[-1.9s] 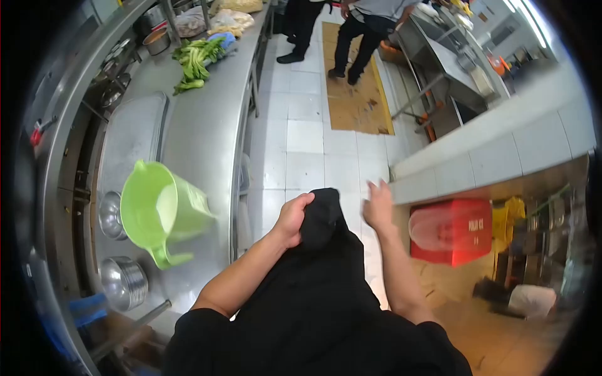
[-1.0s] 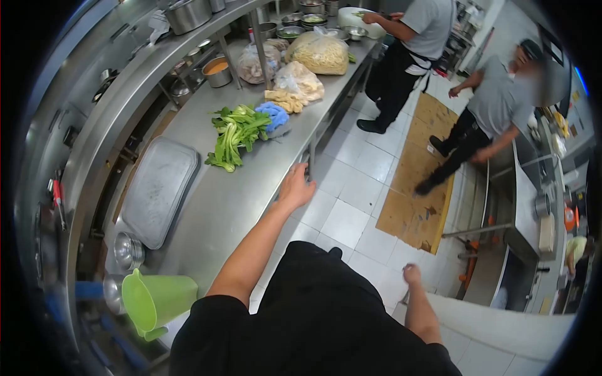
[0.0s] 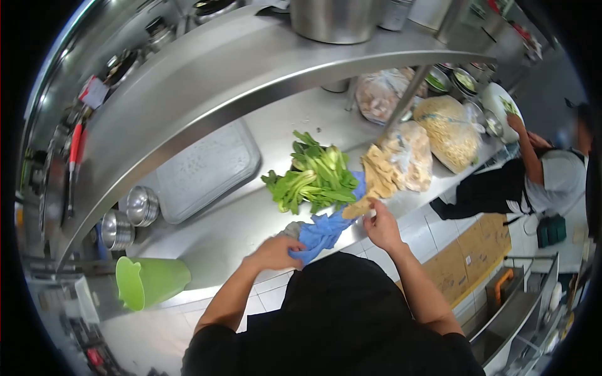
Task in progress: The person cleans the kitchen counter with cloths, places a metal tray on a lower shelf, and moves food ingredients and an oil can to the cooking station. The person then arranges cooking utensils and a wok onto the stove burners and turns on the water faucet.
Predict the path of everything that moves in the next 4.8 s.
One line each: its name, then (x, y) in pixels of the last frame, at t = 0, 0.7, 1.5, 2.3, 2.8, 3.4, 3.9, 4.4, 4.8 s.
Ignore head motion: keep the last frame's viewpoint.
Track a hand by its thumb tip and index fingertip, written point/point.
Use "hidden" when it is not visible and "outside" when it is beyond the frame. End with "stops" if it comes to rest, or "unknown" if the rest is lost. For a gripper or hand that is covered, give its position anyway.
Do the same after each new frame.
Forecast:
blue cloth: (322, 233) (330, 231) (332, 225) (329, 140) (409, 233) (360, 196) (367, 209) stops
yellow cloth: (375, 179) (389, 169) (379, 186) hidden hidden (381, 180) stops
bunch of leafy greens: (311, 179) (312, 168) (301, 157) (265, 199) (306, 165) (311, 153) stops
gray rag: (292, 230) (305, 236) stops
left hand: (295, 266)/(302, 247) (307, 176)/(297, 157) (312, 157)/(293, 140) (273, 200)/(250, 187) (317, 164)/(298, 145) (310, 212)/(282, 198) (343, 231)/(322, 210) (438, 260)/(447, 245) (398, 266)/(389, 260)
right hand: (367, 219)/(370, 202) (328, 169)/(325, 157) (361, 213)/(359, 194) (297, 140)/(294, 131) (407, 234)/(408, 225) (362, 207)/(366, 186) (408, 200)/(408, 187) (421, 333)/(418, 335) (441, 326)/(439, 325)

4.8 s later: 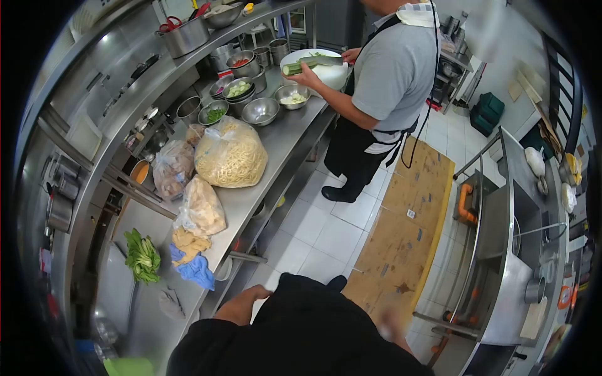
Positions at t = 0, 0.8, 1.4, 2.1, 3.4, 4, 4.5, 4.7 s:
left hand: (273, 292)/(267, 290) (358, 229)/(352, 231) (368, 226)/(362, 229) (412, 175)/(409, 182) (403, 84)/(402, 89) (373, 76)/(371, 81) (355, 63)/(354, 68) (357, 69)/(357, 75)
right hand: (384, 313)/(382, 314) (432, 287)/(431, 289) (445, 259)/(443, 261) (466, 137)/(464, 139) (420, 78)/(422, 79) (400, 59)/(401, 61) (374, 50)/(375, 52) (362, 45)/(364, 46)

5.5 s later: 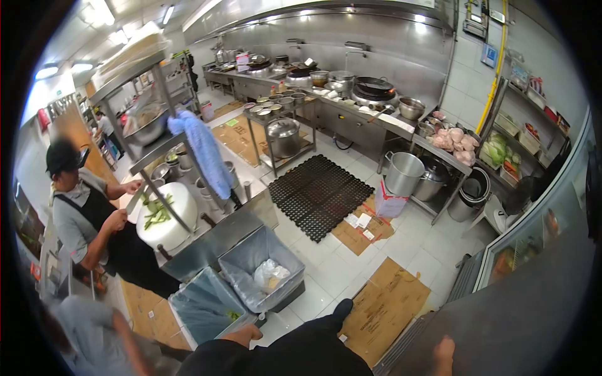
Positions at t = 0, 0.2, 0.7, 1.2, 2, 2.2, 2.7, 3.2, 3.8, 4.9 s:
left hand: (262, 335)/(257, 333) (296, 321)/(288, 322) (376, 265)/(370, 265) (393, 243)/(386, 244) (419, 222)/(418, 222) (448, 193)/(445, 193) (451, 207)/(443, 206) (466, 196)/(460, 198) (449, 205)/(444, 209) (427, 179)/(424, 183)
right hand: (433, 340)/(434, 338) (431, 348)/(435, 346) (438, 323)/(438, 325) (455, 283)/(454, 286) (484, 277)/(484, 280) (486, 256)/(485, 259) (490, 217)/(489, 219) (495, 206)/(494, 208) (489, 201)/(487, 203) (473, 196)/(473, 198)

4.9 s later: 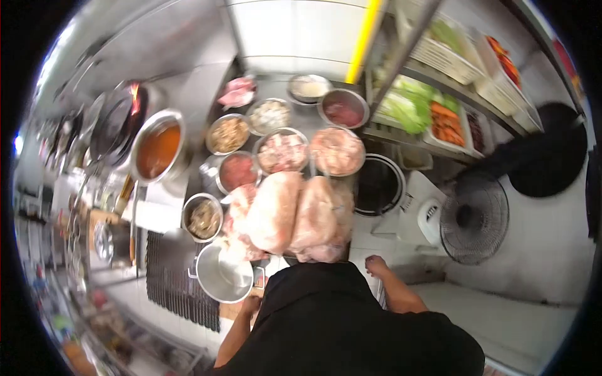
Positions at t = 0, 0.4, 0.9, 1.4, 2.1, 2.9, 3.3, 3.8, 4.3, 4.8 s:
left hand: (262, 299)/(262, 298) (269, 292)/(270, 293) (270, 303)/(269, 304) (271, 298)/(270, 299) (281, 303)/(276, 303) (286, 317)/(281, 315) (269, 315)/(268, 314) (246, 336)/(247, 335) (266, 325)/(266, 323) (260, 328)/(260, 327)
right hand: (366, 265)/(366, 267) (371, 258)/(370, 261) (363, 249)/(363, 249) (364, 246)/(364, 245) (371, 250)/(370, 252) (370, 248)/(370, 251) (365, 258)/(366, 260) (362, 225)/(362, 220) (352, 168)/(348, 176) (354, 169)/(353, 178)

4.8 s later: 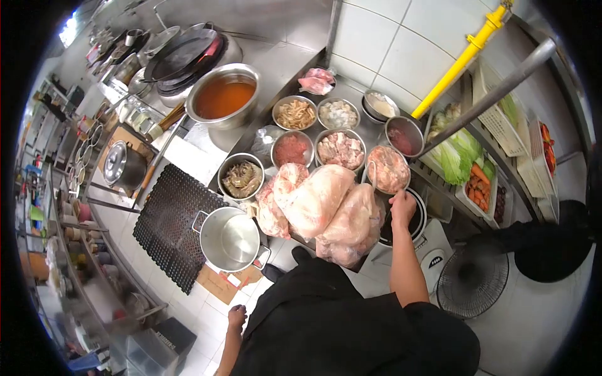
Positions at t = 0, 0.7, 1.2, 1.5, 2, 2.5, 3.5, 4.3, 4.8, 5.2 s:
steel bowl of tan meat strips: (294, 114) (294, 112) (292, 91) (239, 134) (142, 319) (126, 351) outside outside outside outside
left hand: (244, 306)/(244, 305) (263, 340)/(264, 340) (253, 323)/(253, 324) (239, 318)/(238, 317) (198, 358)/(201, 357) outside outside outside outside outside
right hand: (400, 190)/(395, 198) (304, 120)/(303, 121) (305, 92)/(303, 92) (261, 131)/(258, 128) (143, 316)/(143, 316) (125, 352)/(126, 352) outside outside outside outside

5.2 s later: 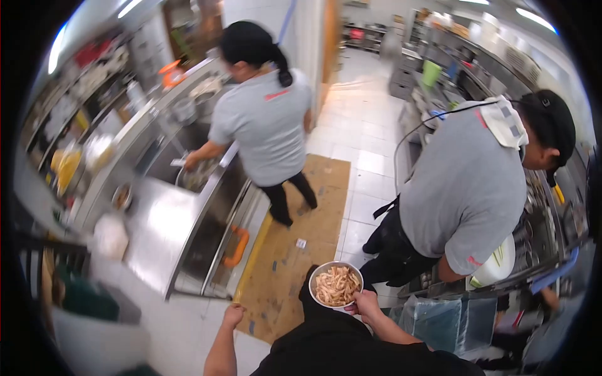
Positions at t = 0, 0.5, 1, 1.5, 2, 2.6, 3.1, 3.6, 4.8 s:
steel bowl of tan meat strips: (336, 286) (355, 182) (357, 141) (373, 121) (368, 96) (368, 78) (390, 69) (394, 65) (442, 80)
left hand: (245, 308)/(244, 308) (340, 188)/(341, 184) (351, 144)/(349, 143) (367, 122)/(368, 123) (365, 96)/(363, 96) (365, 78)/(364, 78) (384, 68)/(385, 69) (388, 63)/(389, 65) (443, 73)/(445, 73)
right hand: (352, 296)/(350, 295) (367, 193)/(365, 197) (381, 128)/(377, 133) (408, 127)/(412, 134) (402, 80)/(402, 81) (387, 73)/(388, 76) (396, 71)/(396, 73) (399, 65)/(399, 67) (442, 81)/(441, 81)

